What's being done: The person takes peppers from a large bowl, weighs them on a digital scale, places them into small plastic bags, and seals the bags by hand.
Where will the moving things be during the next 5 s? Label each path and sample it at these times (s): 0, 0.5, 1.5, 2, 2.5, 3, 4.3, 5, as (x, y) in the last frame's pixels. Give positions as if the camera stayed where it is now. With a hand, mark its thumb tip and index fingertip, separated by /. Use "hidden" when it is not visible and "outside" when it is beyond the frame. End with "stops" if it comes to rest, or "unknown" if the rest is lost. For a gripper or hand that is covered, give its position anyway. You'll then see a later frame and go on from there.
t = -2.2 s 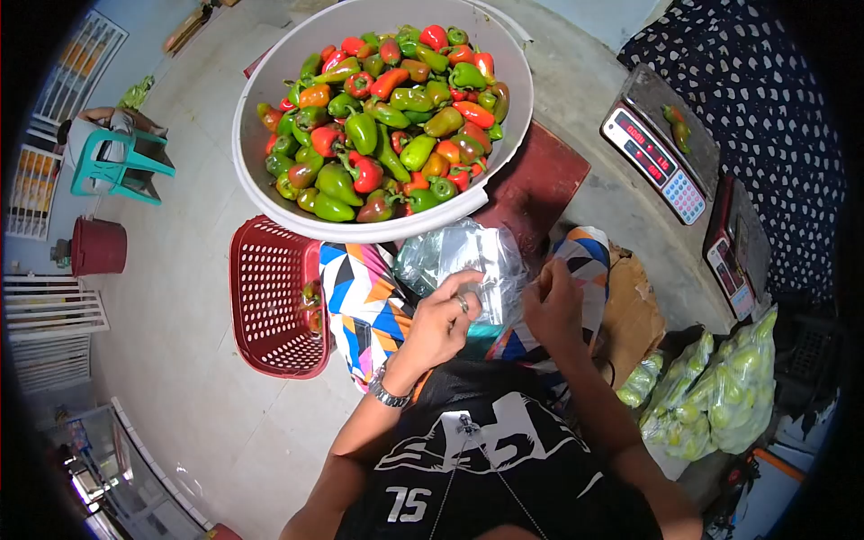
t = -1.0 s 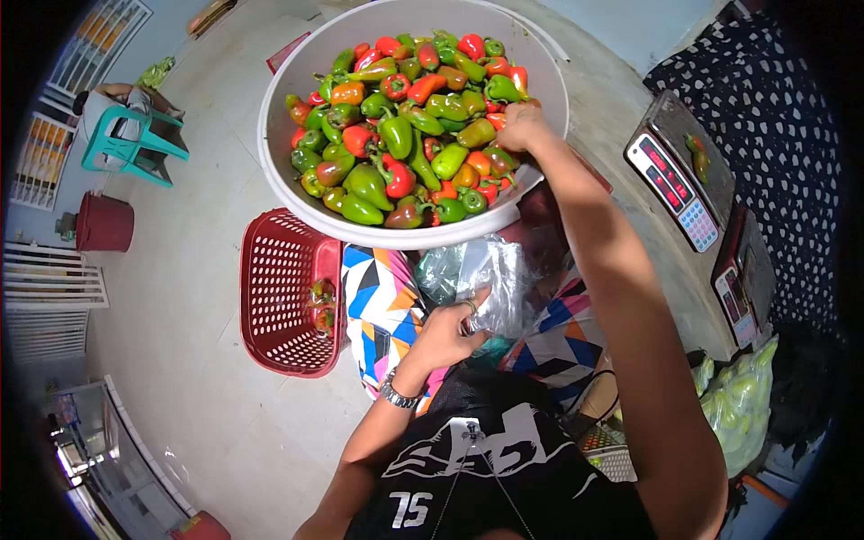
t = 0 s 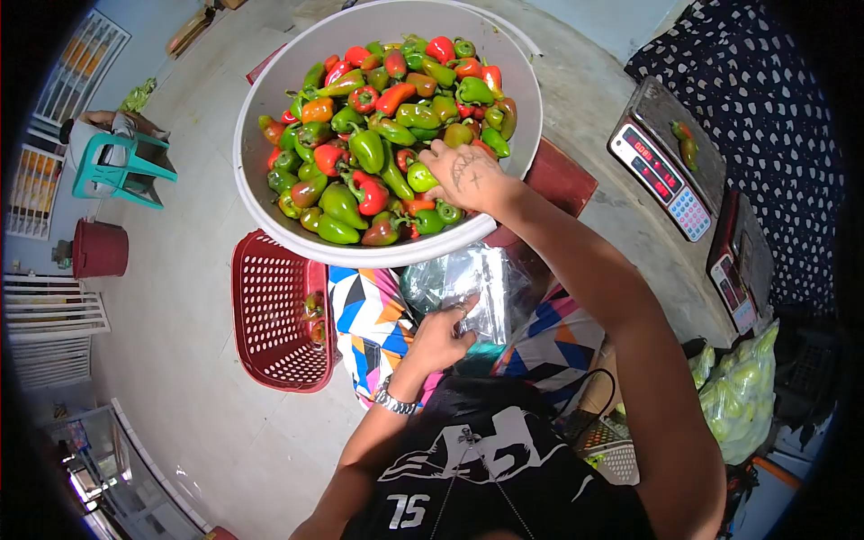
light green pepper: (423, 175) (690, 119) (704, 154) stops
red-orange pepper: (575, 152) (673, 156) (713, 192) (673, 258) (711, 181) (704, 178) (704, 176) (498, 183)
right hand: (432, 197)/(430, 159) (692, 130)/(677, 118) (703, 162)/(711, 163) (673, 237)/(663, 237) (707, 190)/(715, 179) (712, 187)/(730, 181) (700, 176)/(722, 174) (513, 164)/(513, 163)

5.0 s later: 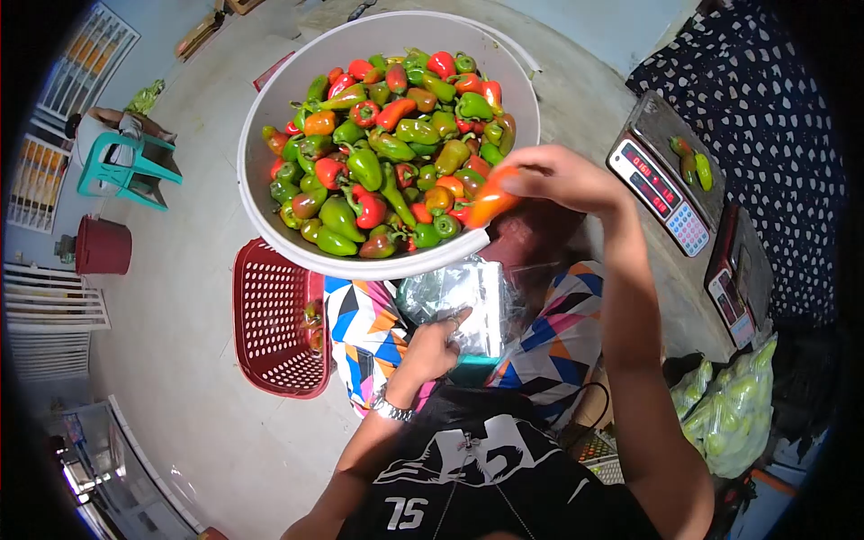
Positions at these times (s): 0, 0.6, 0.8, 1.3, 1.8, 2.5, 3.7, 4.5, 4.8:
clear plastic bag: (475, 304) (475, 304) (475, 304) (475, 304) (475, 304) (475, 304) (497, 321) (552, 253) (552, 265)
light green pepper: (703, 170) (703, 170) (703, 170) (703, 170) (703, 170) (703, 170) (710, 171) (658, 230) (637, 246)
red-orange pepper: (491, 200) (420, 218) stops
olive-orange pepper: (451, 157) (569, 117) (674, 164) (705, 185) (703, 185) (703, 185) hidden (610, 300) hidden
dark green-brown pepper: (689, 167) (689, 167) (689, 167) (689, 167) (689, 167) (689, 167) (706, 178) (643, 288) (591, 284)
left hand: (453, 350)/(467, 312) (452, 347)/(466, 313) (455, 341)/(458, 331) (452, 341)/(455, 332) (451, 345)/(461, 324) (452, 347)/(465, 317) (476, 347)/(505, 303) (566, 298)/(580, 249) (555, 314)/(563, 260)
right hand: (505, 182)/(506, 181) (565, 150)/(564, 101) (685, 166)/(676, 149) (700, 186)/(715, 178) (668, 232)/(675, 234) (579, 268)/(596, 258) (692, 173)/(713, 169) (679, 299)/(642, 224) (593, 294)/(643, 234)

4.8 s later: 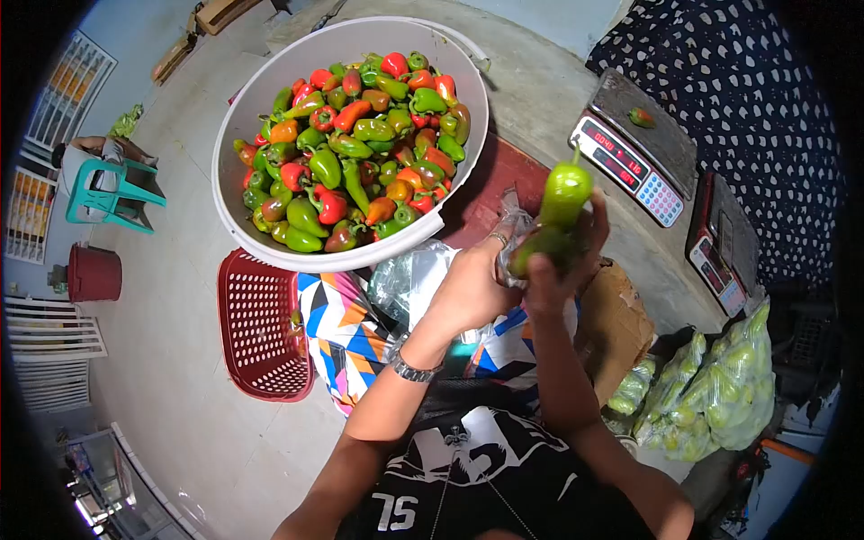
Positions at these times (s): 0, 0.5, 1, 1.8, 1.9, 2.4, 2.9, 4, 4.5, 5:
clear plastic bag: (513, 243) (479, 251) (477, 261) (459, 261) (458, 260) (451, 263) (453, 263) (450, 257) (482, 264) (469, 268)
light green pepper: (566, 194) (511, 217) (495, 224) (461, 249) (470, 246) (475, 282) (452, 290) (487, 290) (523, 272) (495, 284)
olive-orange pepper: hidden hidden hidden (460, 267) (457, 269) (452, 265) hidden hidden (480, 278) hidden
dark green-brown pepper: (543, 251) (498, 257) (488, 258) (442, 259) (443, 258) (440, 257) hidden (444, 240) (489, 246) (487, 257)
left hand: (513, 287)/(515, 232) (484, 291)/(488, 230) (471, 277)/(474, 228) (441, 275)/(435, 241) (435, 275)/(432, 242) (428, 281)/(429, 244) (435, 283)/(444, 241) (449, 295)/(471, 243) (466, 297)/(481, 226) (460, 302)/(471, 231)
right hand: (538, 256)/(592, 195) (482, 272)/(534, 226) (470, 265)/(510, 236) (473, 264)/(465, 236) (473, 252)/(464, 233) (471, 278)/(481, 258) (444, 278)/(458, 260) (469, 288)/(480, 284) (500, 251)/(499, 252) (474, 268)/(475, 264)

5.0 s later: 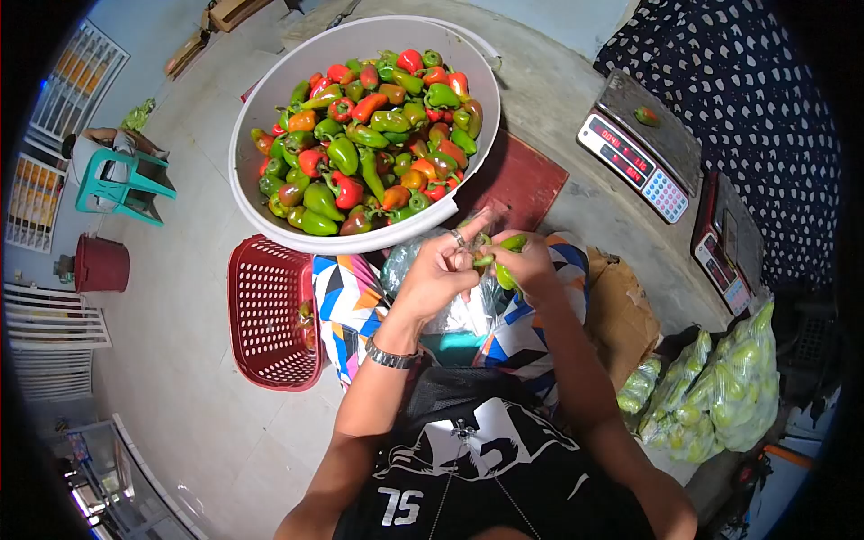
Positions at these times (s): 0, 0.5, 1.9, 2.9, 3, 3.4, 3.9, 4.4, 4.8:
clear plastic bag: (481, 254) (495, 250) (475, 255) (487, 249) (475, 253) (477, 256) (489, 262) (497, 263) (508, 260)
light green pepper: (508, 263) (545, 269) (507, 249) (518, 243) (498, 238) (482, 260) hidden hidden hidden
green pepper: hidden hidden hidden hidden hidden hidden hidden (429, 126) (676, 127)
left hand: (473, 282)/(484, 214) (473, 258)/(474, 215) (450, 269)/(469, 210) (472, 272)/(488, 191) (472, 275)/(479, 191) (467, 267)/(474, 202) (474, 302)/(498, 228) (481, 305)/(504, 232) (489, 300)/(516, 230)
right hand: (486, 253)/(486, 249) (523, 267)/(532, 249) (487, 247)/(495, 236) (551, 192)/(516, 210) (513, 209)/(488, 213) (492, 265)/(482, 236) (444, 171)/(434, 132) (426, 152)/(428, 114) (667, 136)/(682, 121)

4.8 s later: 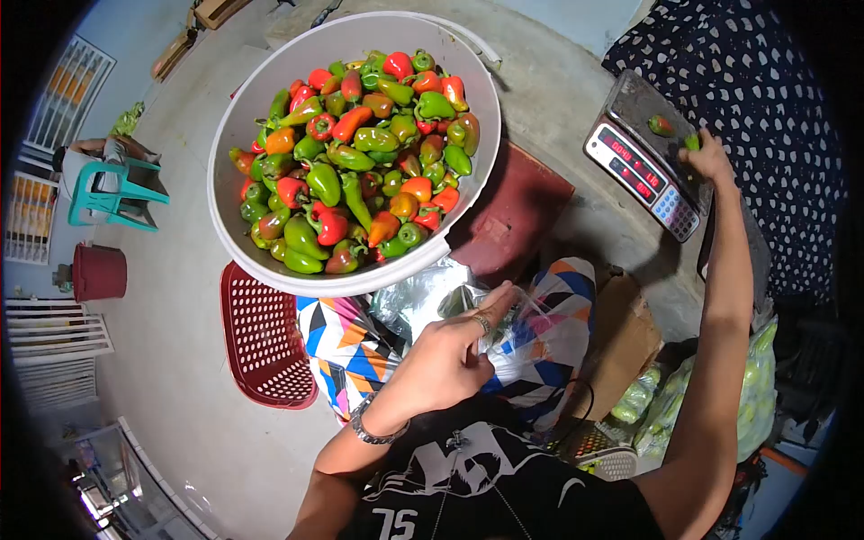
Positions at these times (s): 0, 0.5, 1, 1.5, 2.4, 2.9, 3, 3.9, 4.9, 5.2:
clear plastic bag: (502, 321) (501, 319) (508, 321) (491, 315) (497, 322) (475, 312) (475, 322) (461, 339) (457, 378) (449, 373)
olive-orange pepper: hidden hidden hidden hidden hidden hidden hidden (468, 376) (457, 402) (457, 394)
dark green-brown pepper: hidden hidden hidden hidden hidden hidden hidden (467, 339) (441, 359) (435, 363)
green pepper: (693, 142) (670, 147) (659, 123) (659, 165) hidden hidden hidden hidden hidden hidden
left hand: (480, 362)/(512, 289) (486, 374)/(523, 312) (477, 374)/(515, 300) (455, 341)/(474, 257) (418, 351)/(476, 309) (425, 316)/(367, 299) (435, 310)/(369, 289) (463, 336)/(412, 216) (467, 345)/(477, 347) (443, 324)/(444, 346)
right hand: (682, 153)/(699, 135) (672, 163)/(676, 133) (660, 138)/(663, 111) (680, 186)/(655, 153) (552, 336)/(556, 314) (574, 333)/(573, 317) (586, 328)/(570, 314) (469, 277)/(460, 262) (473, 252)/(467, 284) (548, 212)/(543, 228)

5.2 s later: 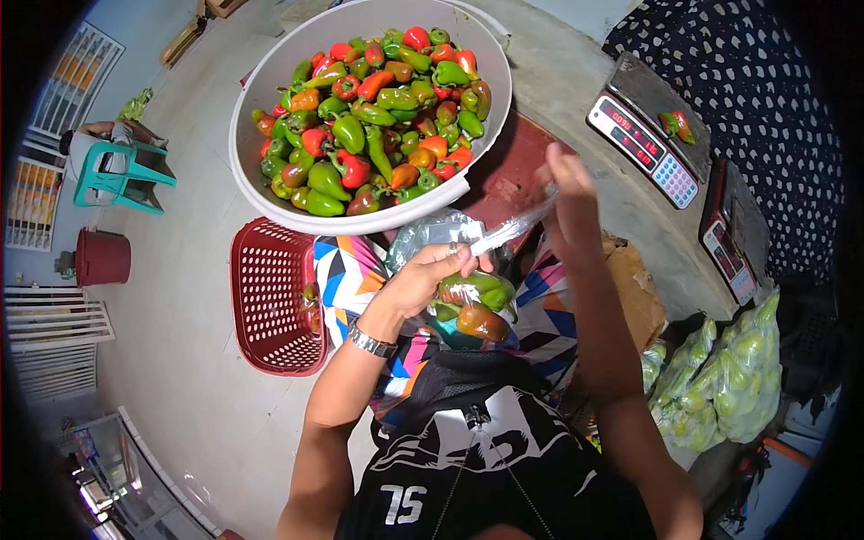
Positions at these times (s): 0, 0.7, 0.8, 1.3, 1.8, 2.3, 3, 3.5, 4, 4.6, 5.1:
clear plastic bag: (473, 300) (452, 315) (469, 284) (484, 339) (568, 210) (661, 238) (534, 236) (510, 265) (497, 246) (508, 238) (509, 243)
left hand: (466, 252)/(466, 277) (448, 306)/(446, 306) (459, 271)/(458, 271) (543, 293)/(553, 293) (540, 183)/(545, 187) (594, 233)/(609, 224) (542, 203)/(553, 200) (522, 222)/(522, 223) (489, 220)/(490, 211) (491, 220)/(497, 214) (504, 242)/(509, 231)
right hand: (559, 144)/(555, 162) (511, 235)/(521, 268) (539, 237)/(540, 280) (549, 282)/(541, 296) (527, 254)/(501, 273) (547, 289)/(534, 305) (573, 230)/(565, 232) (540, 216)/(539, 228) (518, 228)/(517, 228) (542, 228)/(553, 215) (517, 251)/(520, 241)

